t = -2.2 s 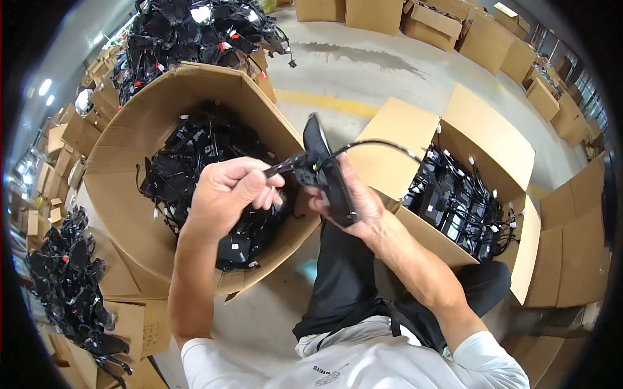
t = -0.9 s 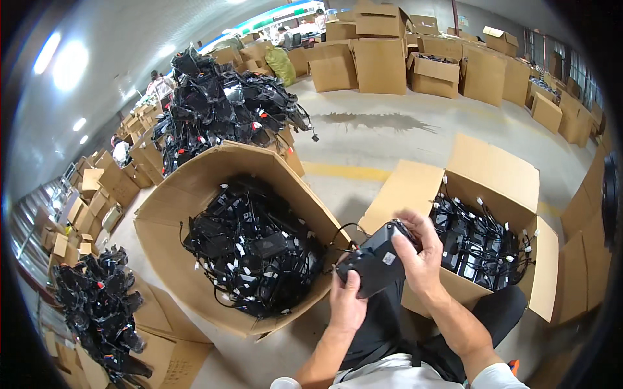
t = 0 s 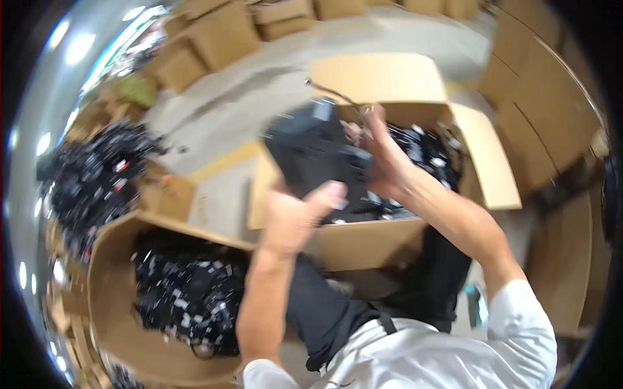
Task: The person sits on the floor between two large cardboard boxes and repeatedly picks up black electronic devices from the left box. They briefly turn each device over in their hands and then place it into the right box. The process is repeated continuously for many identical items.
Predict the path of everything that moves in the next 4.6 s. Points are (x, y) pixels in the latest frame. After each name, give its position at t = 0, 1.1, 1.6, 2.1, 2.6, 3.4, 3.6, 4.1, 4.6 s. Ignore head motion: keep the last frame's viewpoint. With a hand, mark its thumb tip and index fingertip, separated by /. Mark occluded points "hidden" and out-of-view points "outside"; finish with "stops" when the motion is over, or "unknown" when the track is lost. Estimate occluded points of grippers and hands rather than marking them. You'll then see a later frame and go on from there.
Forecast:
black display unit with cable: (313, 159) (350, 201) (344, 197) (338, 192) (338, 185) (360, 187) hidden hidden hidden
left hand: (336, 182)/(332, 162) (336, 185)/(339, 201) (339, 180)/(344, 200) (340, 143)/(329, 144) (340, 219)/(341, 188) (353, 197)/(351, 192) (353, 209)/(349, 200) (236, 288)/(228, 286) (238, 302)/(232, 295)
right hand: (366, 107)/(327, 126) (354, 178)/(359, 182) (337, 219)/(359, 208) (344, 193)/(342, 198) (353, 201)/(350, 192) (376, 207)/(362, 177) (371, 205)/(361, 177) (400, 191)/(394, 176) (406, 200)/(405, 188)

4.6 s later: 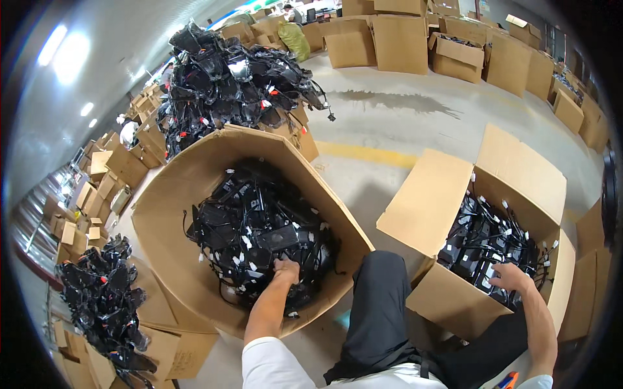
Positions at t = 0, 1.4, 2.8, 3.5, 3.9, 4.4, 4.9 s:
black display unit with cable: hidden (382, 282) (490, 177) (472, 169) (480, 187) (518, 245) (454, 277)
black display unit with cable: hidden (281, 277) (505, 158) (478, 150) (487, 174) (529, 235) (459, 270)
left hand: (293, 279)/(291, 270) (298, 262)/(322, 249) (468, 192)/(451, 153) (471, 184)/(461, 157) (478, 198)/(464, 163) (495, 232)/(508, 221) (483, 206)/(488, 185)
right hand: (492, 282)/(495, 272) (409, 301)/(397, 284) (520, 217)/(528, 178) (445, 274)/(453, 246) (442, 264)/(445, 247) (544, 234)/(536, 227) (479, 268)/(473, 276)

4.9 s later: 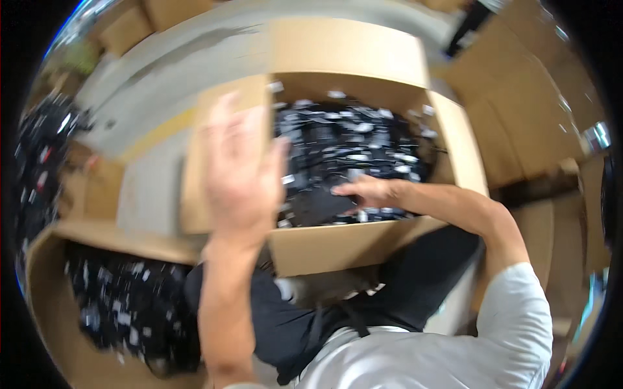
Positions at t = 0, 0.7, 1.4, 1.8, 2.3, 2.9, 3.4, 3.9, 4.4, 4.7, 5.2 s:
black display unit with cable: hidden hidden (169, 314) (204, 196) (134, 268) (174, 250) (427, 148) (365, 199) hidden hidden hidden
black display unit with cable: hidden hidden hidden hidden (122, 350) (198, 295) (431, 156) (366, 204) hidden hidden hidden
black display unit with cable: hidden hidden hidden hidden hidden hidden hidden hidden hidden (125, 309) (192, 198)
left hand: (278, 139)/(265, 105) (197, 325)/(187, 315) (145, 308)/(155, 289) (147, 325)/(137, 320) (103, 366)/(94, 336) (195, 330)/(68, 242) (278, 173)/(282, 120) (269, 175)/(251, 135) (154, 348)/(150, 344) (122, 328)/(108, 313) (190, 278)/(179, 274)
right hand: (341, 188)/(340, 197) (332, 191)/(334, 185) (188, 294)/(147, 296) (212, 218)/(218, 192) (152, 290)/(141, 250) (291, 261)/(229, 230) (444, 155)/(435, 139) (384, 208)/(387, 208) (373, 177)/(371, 172) (193, 282)/(171, 230) (224, 226)/(233, 163)

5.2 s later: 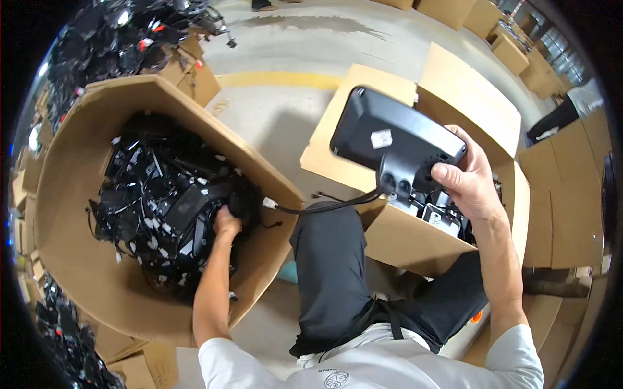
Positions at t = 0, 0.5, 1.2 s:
black display unit with cable: (397, 136) (360, 280) (515, 192)
black display unit with cable: (238, 204) (266, 276) (521, 167)
left hand: (246, 216)/(236, 208) (280, 285)/(275, 198) (506, 211)/(507, 133)
right hand: (440, 167)/(434, 134) (413, 241)/(329, 168) (549, 168)/(521, 154)

